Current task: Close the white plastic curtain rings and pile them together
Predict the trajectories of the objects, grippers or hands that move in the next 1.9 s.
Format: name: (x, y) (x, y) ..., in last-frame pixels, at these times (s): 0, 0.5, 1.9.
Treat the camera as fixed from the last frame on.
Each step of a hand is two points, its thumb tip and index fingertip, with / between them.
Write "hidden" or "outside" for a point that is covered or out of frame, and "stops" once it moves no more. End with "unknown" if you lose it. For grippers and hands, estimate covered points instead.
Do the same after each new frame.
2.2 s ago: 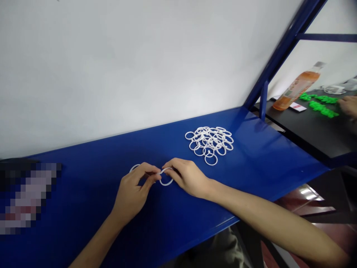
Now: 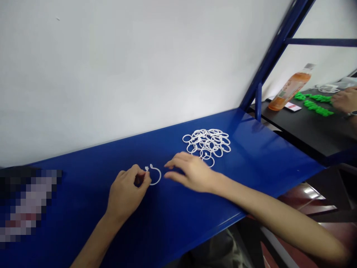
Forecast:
white plastic curtain ring: (153, 176) (161, 178) (209, 137)
left hand: (147, 173)/(142, 180) (156, 173)/(150, 179) (155, 173)/(154, 168)
right hand: (166, 177)/(166, 170) (161, 173)/(160, 174) (206, 140)/(204, 141)

